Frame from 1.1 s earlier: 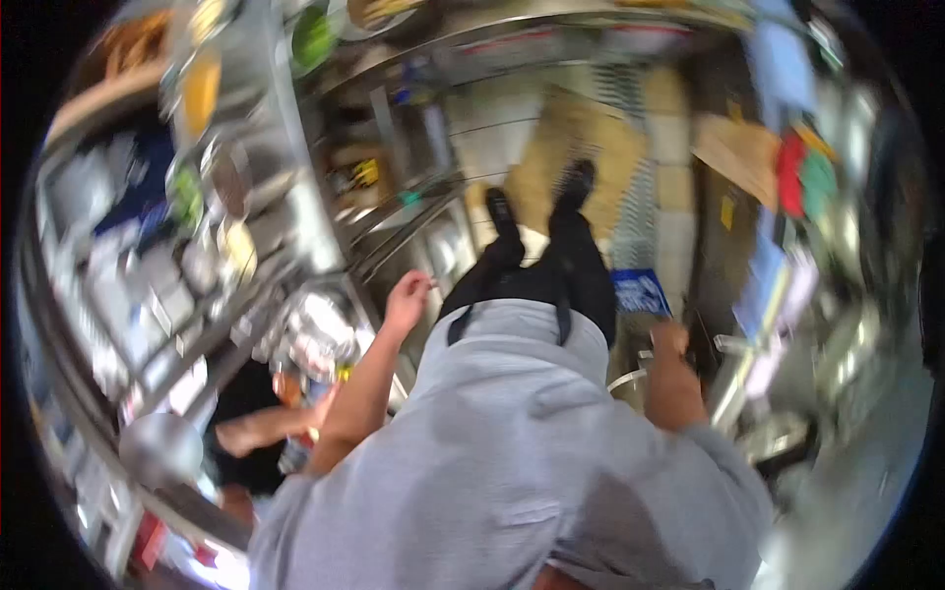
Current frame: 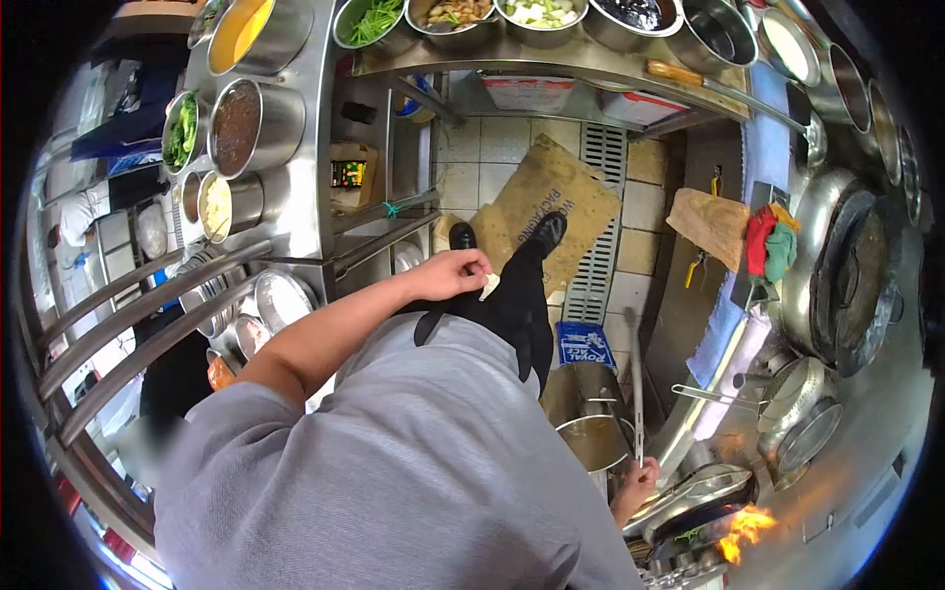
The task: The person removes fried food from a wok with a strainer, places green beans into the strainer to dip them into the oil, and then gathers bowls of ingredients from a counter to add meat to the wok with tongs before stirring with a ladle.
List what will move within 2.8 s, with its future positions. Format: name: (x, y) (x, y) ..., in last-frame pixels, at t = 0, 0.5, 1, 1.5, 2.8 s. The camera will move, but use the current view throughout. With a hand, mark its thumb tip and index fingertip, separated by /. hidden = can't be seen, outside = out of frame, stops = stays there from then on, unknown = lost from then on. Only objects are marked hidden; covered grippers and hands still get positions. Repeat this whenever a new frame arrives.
long metal tongs: (638, 398) (526, 237) (344, 148) (351, 255) (900, 366)
steel bowl of white coated meat: (285, 301) (285, 301) (285, 301) (310, 252) (888, 145)
left hand: (486, 278)/(487, 271) (528, 218)/(561, 235) (348, 255)/(369, 228) (308, 304)/(303, 290) (876, 113)/(869, 112)
right hand: (639, 457)/(637, 466) (556, 347)/(566, 352) (476, 225)/(469, 184) unknown

